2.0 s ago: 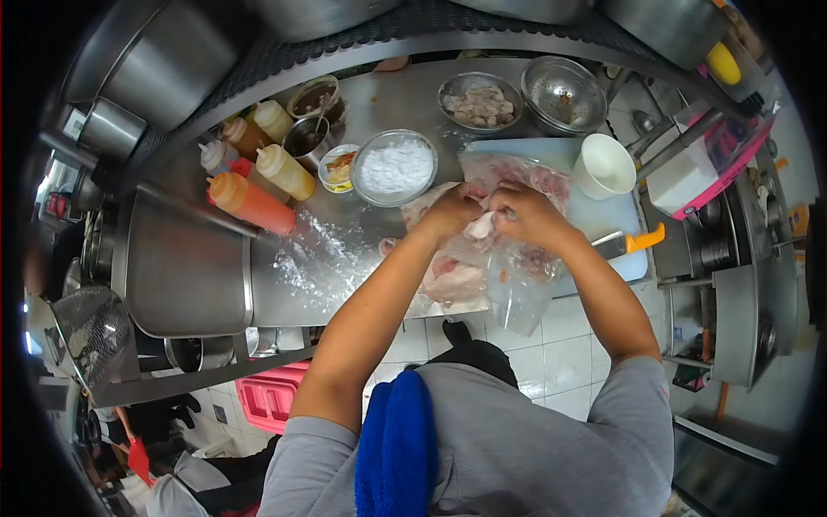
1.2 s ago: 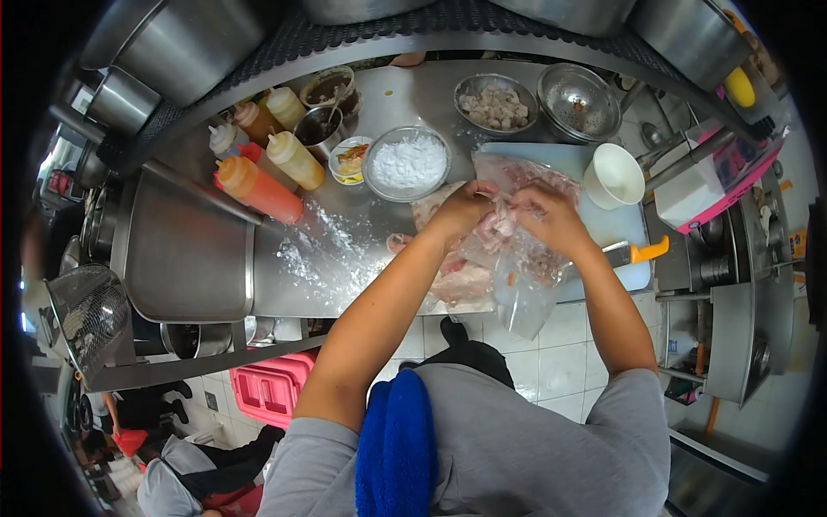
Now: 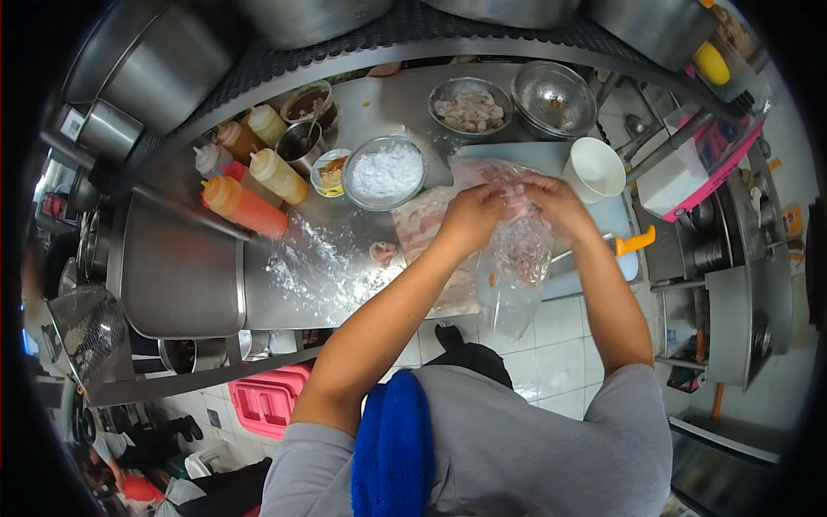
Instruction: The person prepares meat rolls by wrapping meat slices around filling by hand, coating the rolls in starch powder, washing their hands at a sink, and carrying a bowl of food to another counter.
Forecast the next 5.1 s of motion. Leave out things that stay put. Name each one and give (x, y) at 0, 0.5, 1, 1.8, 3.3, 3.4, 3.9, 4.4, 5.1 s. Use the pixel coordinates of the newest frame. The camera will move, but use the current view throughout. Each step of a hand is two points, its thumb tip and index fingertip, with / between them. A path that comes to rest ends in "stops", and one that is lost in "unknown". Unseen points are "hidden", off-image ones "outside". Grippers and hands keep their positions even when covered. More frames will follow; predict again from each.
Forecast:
clear plastic bag of sliced pork: (507, 258) (487, 266) (492, 257) (436, 251) stops
thin pork belly slice: (514, 204) (484, 226) (517, 194) (370, 177) (342, 291) (330, 284) stops
thin pork belly slice: (382, 252) (382, 252) (382, 252) (382, 252) (381, 254) (385, 253) (352, 232) (310, 233) (326, 284)
left hand: (502, 200)/(501, 196) (475, 217)/(479, 210) (466, 238)/(467, 226) (326, 168)/(334, 146) (306, 246)/(301, 238) (337, 253)/(332, 241) (326, 239)/(332, 237) (291, 240)/(293, 237) (297, 268)/(300, 261)
right hand: (522, 189)/(512, 186) (486, 225)/(482, 219) (552, 161)/(550, 149) (388, 228)/(374, 231) (378, 261)/(377, 250) (379, 253)/(377, 243) (346, 240)/(345, 235) (307, 241)/(304, 224) (338, 300)/(336, 298)

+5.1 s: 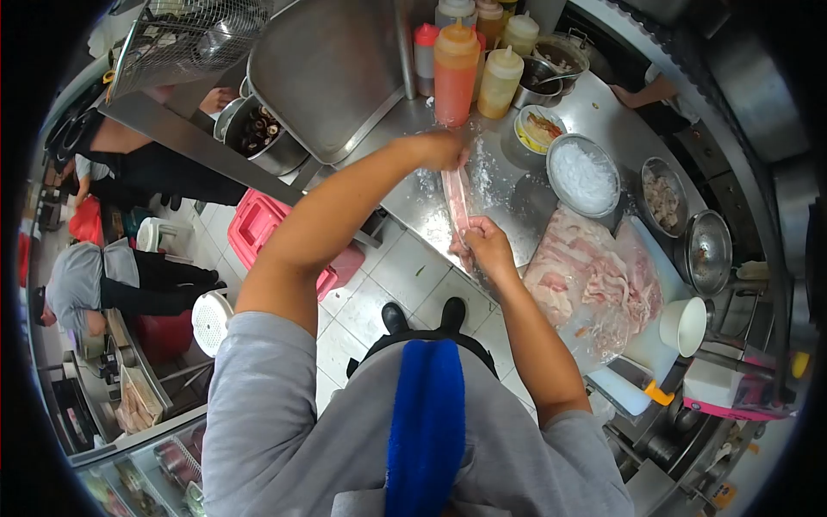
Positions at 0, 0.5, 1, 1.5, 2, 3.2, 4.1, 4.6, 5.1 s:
small piece of raw filling: hidden hidden hidden hidden hidden (666, 193) (577, 184) (580, 179) (459, 210)
left hand: (454, 170)/(459, 166) (454, 171)/(456, 166) (428, 160)/(427, 151) (415, 179)/(412, 155) (415, 177)/(412, 155) (417, 179)/(419, 157) (418, 177)/(416, 158) (416, 180)/(410, 160) (448, 224)/(454, 205)
right hand: (464, 231)/(461, 226) (464, 241)/(471, 233) (505, 261)/(510, 253) (566, 186)/(566, 176) (475, 211)/(469, 206) (667, 193)/(669, 187) (588, 185)/(591, 179) (583, 190)/(583, 171) (469, 219)/(462, 204)

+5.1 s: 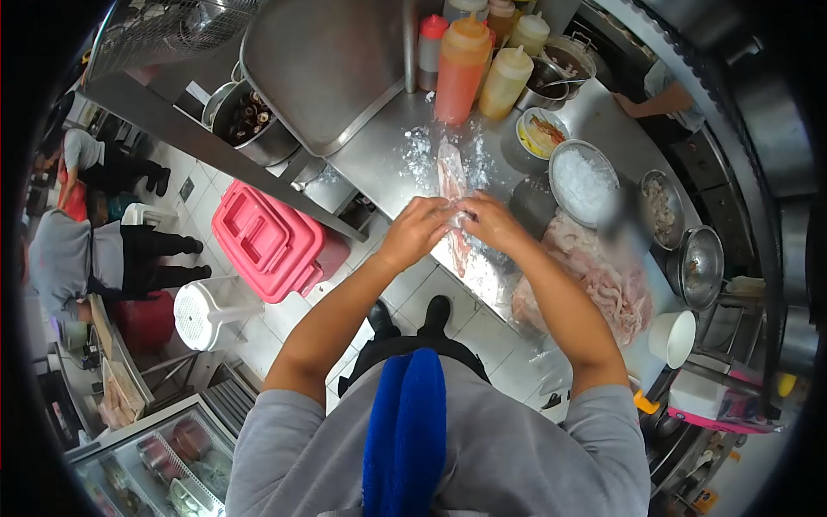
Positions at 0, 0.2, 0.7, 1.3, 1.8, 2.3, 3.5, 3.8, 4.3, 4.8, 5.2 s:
thin pork belly slice: (455, 196) (455, 200) (455, 207) (452, 190) (454, 192) (454, 205) (450, 196) (455, 189) (449, 189) (453, 171) (444, 162)
left hand: (445, 227)/(451, 208) (449, 231)/(457, 217) (450, 226)/(458, 214) (450, 226)/(459, 205) (452, 225)/(462, 209) (453, 237)/(457, 219) (446, 213)/(445, 195) (441, 214)/(452, 192) (442, 198)/(445, 179) (440, 194)/(449, 167) (439, 172)/(440, 154)
right hand: (466, 223)/(459, 207) (474, 241)/(472, 223) (468, 273)/(469, 264) (457, 179)/(456, 174) (474, 236)/(468, 218) (467, 243)/(460, 225) (460, 215)/(452, 196) (460, 199)/(452, 179) (462, 204)/(454, 188) (457, 178)/(451, 161) (456, 187)/(445, 161)

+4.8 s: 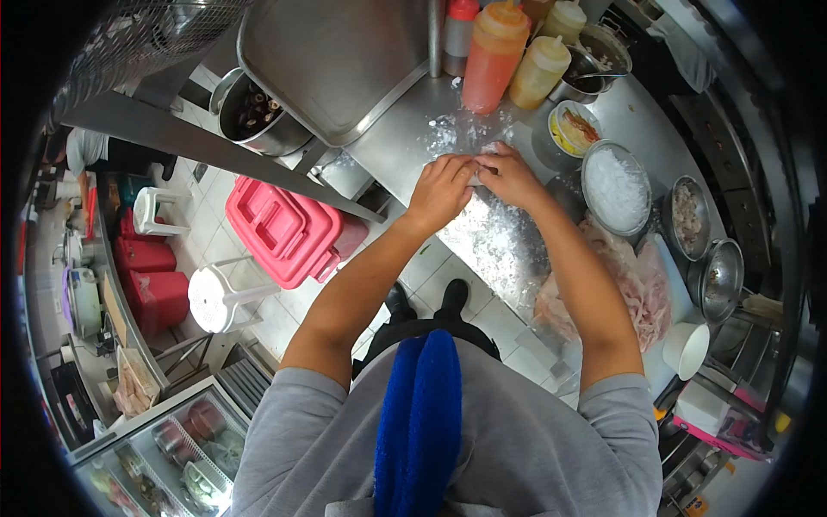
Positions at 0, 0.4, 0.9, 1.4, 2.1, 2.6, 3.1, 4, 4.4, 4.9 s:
thin pork belly slice: (479, 164) (471, 155) (466, 149) (448, 181) (445, 206) (486, 210) (543, 237) stops
left hand: (466, 191)/(478, 164) (466, 167)/(467, 147) (428, 144)/(442, 144) (426, 140)/(466, 159) (436, 155)/(473, 185) (488, 170)/(510, 190) (551, 217)/(560, 223) (546, 216)/(559, 222) (549, 222)/(559, 225) (561, 219)/(568, 220)
right hand: (484, 173)/(479, 155) (485, 186)/(474, 158) (470, 150)/(468, 139) (464, 200)/(475, 168) (447, 225)/(458, 190) (495, 233)/(521, 178) (545, 243)/(550, 198) (544, 249)/(550, 212) (536, 261)/(552, 197) (547, 246)/(554, 202)

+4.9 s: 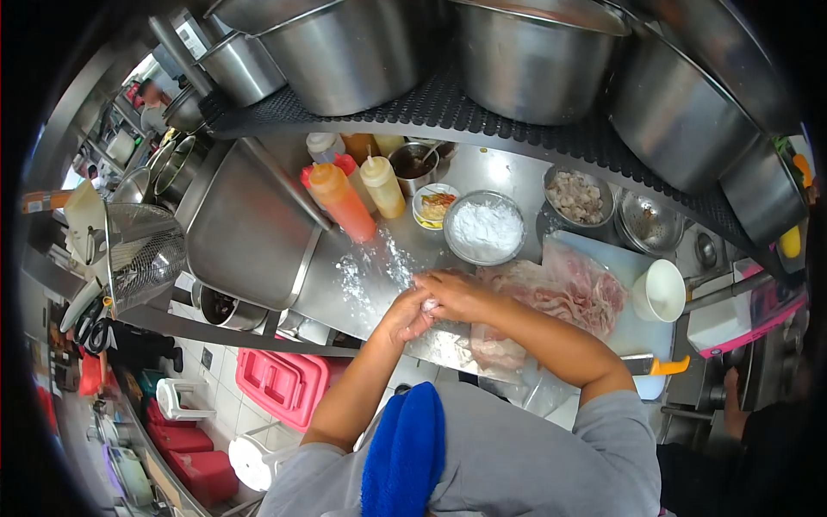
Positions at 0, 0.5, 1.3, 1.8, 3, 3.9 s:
left hand: (433, 284)/(444, 281) (479, 238)/(481, 216) (344, 345)/(337, 335) (330, 361)/(324, 351) (329, 373)/(321, 363) (343, 357)/(336, 347)
right hand: (436, 309)/(416, 277) (511, 229)/(507, 211) (481, 245)/(468, 225) (485, 245)/(480, 225) (489, 235)/(485, 216) (486, 253)/(482, 230)

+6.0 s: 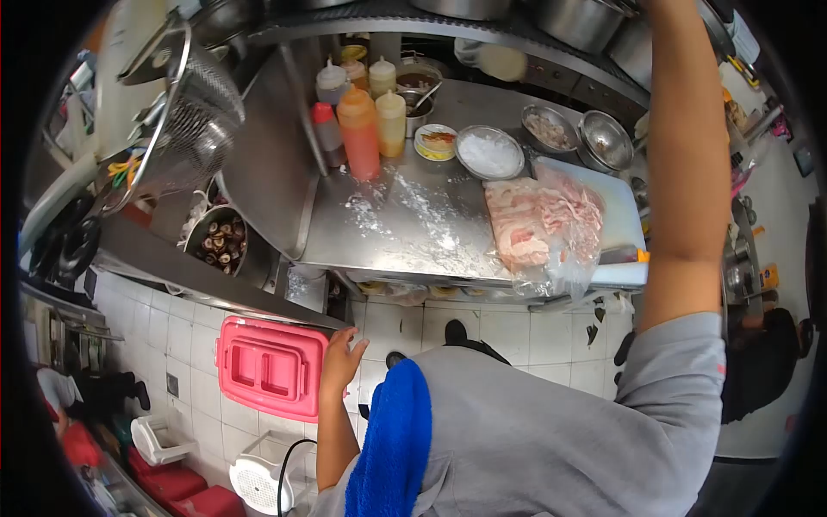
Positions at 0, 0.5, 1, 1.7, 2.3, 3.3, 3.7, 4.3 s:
thin pork belly slice: hidden hidden hidden (554, 173) (558, 170) (427, 217) (415, 223) (415, 218)
left hand: (366, 342)/(358, 330) (412, 315)/(404, 300) (541, 217)/(536, 201) (544, 177)/(544, 179) (561, 166)/(557, 164) (411, 178)/(406, 181) (382, 186)/(375, 186) (390, 214)/(387, 208)
right hand: outside (581, 192)/(580, 181) (582, 195)/(575, 189) (574, 172)/(570, 177) (558, 184)/(549, 173) (451, 233)/(446, 233) (447, 245)/(445, 238) (445, 260)/(444, 251)

